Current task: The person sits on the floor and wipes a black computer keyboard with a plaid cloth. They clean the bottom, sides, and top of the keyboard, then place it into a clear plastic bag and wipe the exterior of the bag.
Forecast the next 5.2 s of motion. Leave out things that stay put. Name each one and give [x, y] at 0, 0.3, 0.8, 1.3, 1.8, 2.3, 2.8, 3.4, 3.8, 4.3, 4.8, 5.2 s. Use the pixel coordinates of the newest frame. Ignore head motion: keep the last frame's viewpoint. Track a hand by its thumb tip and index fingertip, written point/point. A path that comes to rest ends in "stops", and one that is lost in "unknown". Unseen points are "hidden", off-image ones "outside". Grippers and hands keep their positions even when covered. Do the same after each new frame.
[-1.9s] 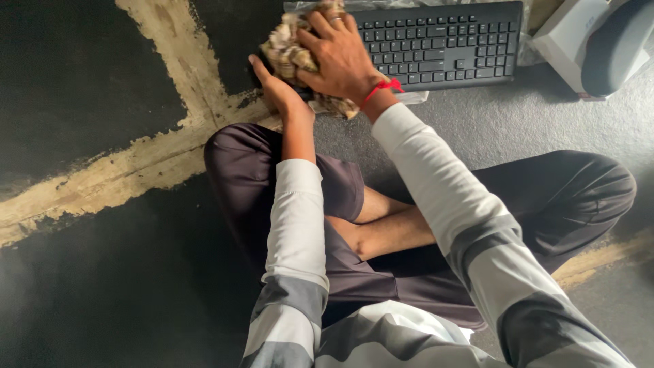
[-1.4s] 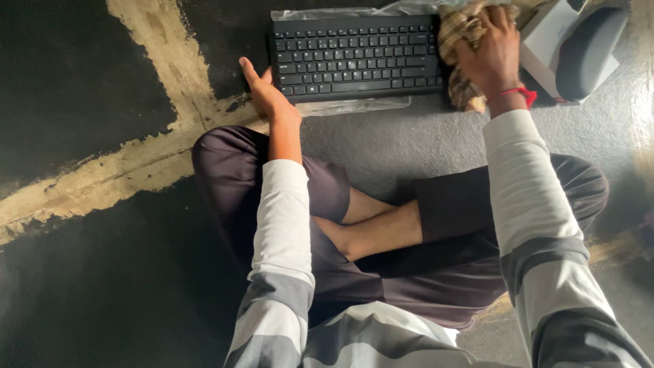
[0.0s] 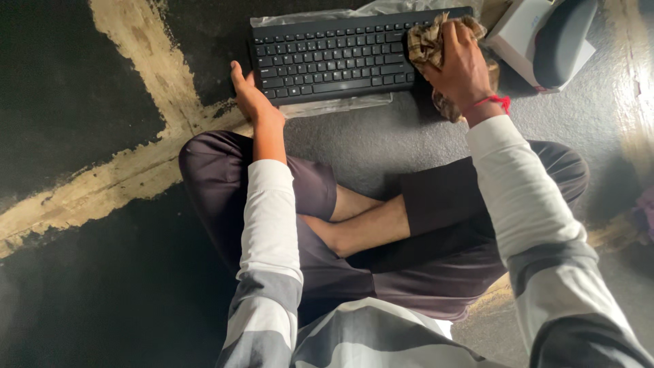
tan plaid cloth: [446, 59] [441, 64] [370, 68] [285, 74] [293, 69] [407, 71] [433, 84] [427, 114] [435, 112] [450, 46] [429, 31] [445, 61]
left hand: [231, 66]/[265, 61] [234, 66]/[266, 60] [234, 70]/[257, 66] [217, 85]/[244, 65] [232, 87]/[263, 70] [225, 72]/[260, 60] [244, 61]/[257, 62] [247, 58]/[258, 53] [246, 56]/[259, 58] [247, 58]/[261, 59] [248, 55]/[264, 54] [249, 55]/[266, 55]
right hand: [421, 64]/[444, 24] [422, 58]/[435, 30] [348, 93]/[344, 65] [261, 99]/[256, 77] [269, 85]/[261, 55] [400, 99]/[385, 58] [414, 68]/[439, 60] [422, 101]/[431, 94] [451, 72]/[467, 67] [469, 27]/[508, 5] [416, 46]/[439, 16] [441, 53]/[462, 49]

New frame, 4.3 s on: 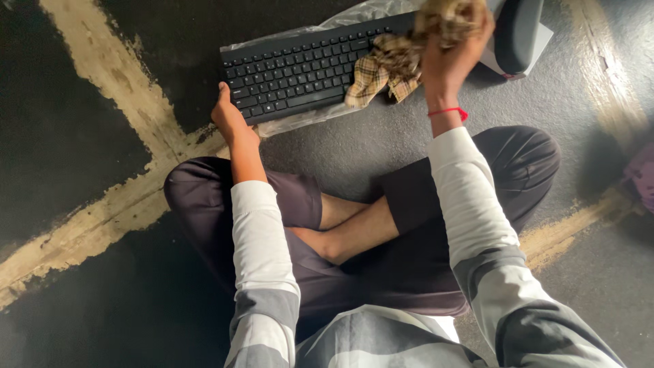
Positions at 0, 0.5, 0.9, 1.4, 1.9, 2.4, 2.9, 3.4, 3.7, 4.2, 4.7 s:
black computer keyboard: [325, 70] [329, 67] [332, 67] [341, 64] [337, 77] [338, 74] [337, 49] [351, 52] [361, 58] [395, 50] [423, 44]
tan plaid cloth: [414, 49] [393, 36] [414, 63] outside outside outside outside hidden hidden hidden hidden
left hand: [220, 84]/[235, 83] [220, 81]/[236, 78] [220, 81]/[238, 79] [223, 83]/[236, 80] [223, 88]/[236, 85] [223, 82]/[236, 80] [216, 93]/[232, 83] [222, 90]/[238, 84] [234, 85]/[250, 79] [238, 73]/[263, 71] [258, 95]/[249, 100]
right hand: [430, 29]/[464, 4] [384, 52]/[401, 21] [409, 56]/[429, 50] outside outside outside [473, 58]/[468, 60] [374, 85]/[372, 81] [387, 64]/[380, 67] [421, 50]/[414, 50] [431, 46]/[424, 45]

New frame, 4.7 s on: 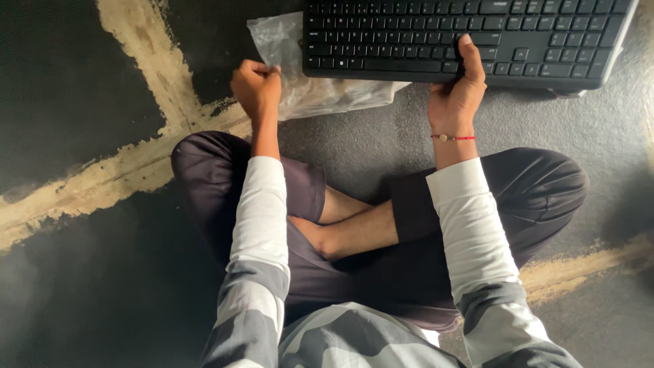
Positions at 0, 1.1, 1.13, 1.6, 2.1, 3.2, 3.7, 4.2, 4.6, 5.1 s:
black computer keyboard: [460, 36] [459, 42] [460, 43] [457, 45] [422, 61] [340, 72] [340, 74] [371, 53] [374, 50] [372, 45]
clear plastic bag: [322, 90] [289, 13] [292, 13] [290, 9] outside [316, 18] [319, 11] [380, 13] [384, 13] [362, 11]
left hand: [277, 67]/[266, 71] [312, 62]/[308, 20] [310, 63]/[308, 20] [299, 34]/[300, 27] outside [428, 4]/outside outside [525, 45]/[520, 40] [230, 23]/[214, 12] [249, 56]/[249, 59]
right hand: [469, 40]/[461, 38] [450, 50]/[458, 46] [451, 50]/[458, 47] [457, 51]/[463, 47] [426, 67]/[434, 63] [356, 80]/[348, 81] [355, 80]/[345, 80] [368, 79]/[384, 55] [393, 54]/[388, 53] [395, 48]/[390, 48]

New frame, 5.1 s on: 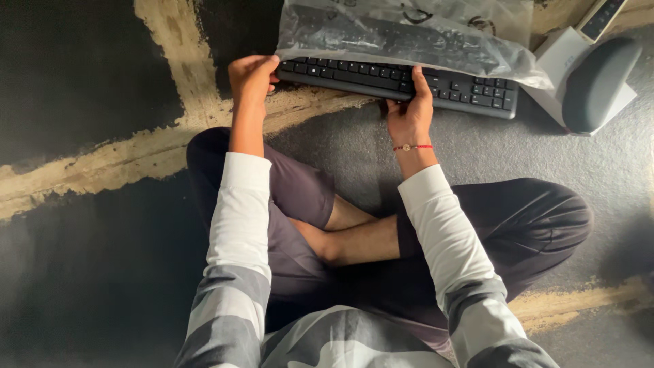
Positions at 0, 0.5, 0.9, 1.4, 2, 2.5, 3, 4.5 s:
black computer keyboard: [396, 63] [395, 60] [391, 51] [375, 53] [374, 52] [371, 46] [369, 46] [380, 48]
clear plastic bag: [407, 31] [394, 50] [394, 48] [383, 56] [380, 63] [371, 59] [368, 62] [375, 59]
left hand: [276, 58]/[276, 60] [273, 106]/[273, 107] [378, 65]/[374, 55] [481, 83]/[488, 76] [345, 114]/[344, 106] [331, 135]/[318, 119] [256, 75]/[247, 80] [261, 103]/[261, 100]
right hand: [419, 69]/[413, 68] [415, 66]/[406, 67] [410, 60]/[396, 69] [391, 62]/[385, 68] [388, 74]/[389, 79] [381, 77]/[381, 76] [372, 78]/[373, 78] [440, 124]/[443, 111]

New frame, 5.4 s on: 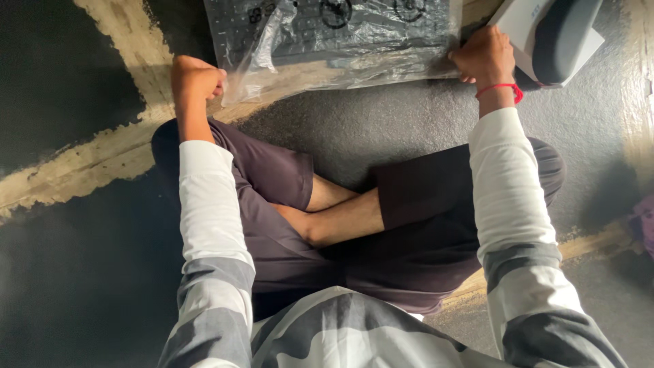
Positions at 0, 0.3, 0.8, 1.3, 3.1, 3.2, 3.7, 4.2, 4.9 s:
tan plaid cloth: hidden hidden hidden hidden hidden hidden hidden [415, 35] [326, 91]
clear plastic bag: [335, 39] [332, 41] [337, 40] [337, 40] [328, 31] [323, 27] [329, 36] [329, 55] [329, 55]
left hand: [223, 73]/[220, 76] [221, 76]/[219, 79] [214, 78]/[211, 75] [257, 68]/[248, 71] [297, 76]/[285, 75] [298, 78]/[285, 76] [297, 92]/[290, 86] [296, 113]/[287, 109] [321, 114]/[321, 89]
right hand: [453, 50]/[462, 67] [466, 55]/[472, 56] [458, 50]/[477, 48] [463, 57]/[481, 51] outside unknown

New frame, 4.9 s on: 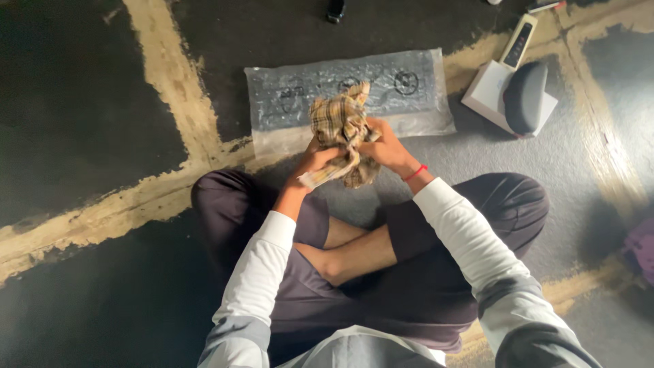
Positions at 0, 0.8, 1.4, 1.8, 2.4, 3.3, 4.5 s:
black computer keyboard: [343, 91] [343, 91] [343, 91] [343, 91] [343, 91] [345, 78] [360, 68]
tan plaid cloth: [342, 133] [371, 82] [377, 75] [458, 42] [465, 41] stops
clear plastic bag: [347, 100] [347, 100] [351, 91] [352, 87] [353, 90] [348, 91] [361, 76]
left hand: [339, 150]/[338, 131] [312, 118]/[314, 109] [276, 119]/[254, 117] [277, 120]/[258, 118] [277, 120]/[255, 118] [270, 114]/[261, 111] [237, 82]/[211, 66]
right hand: [355, 145]/[349, 125] [378, 112]/[365, 84] [381, 108]/[373, 78] [460, 55]/[464, 29] [448, 77]/[457, 70] [436, 91]/[444, 81] [477, 56]/[488, 44]

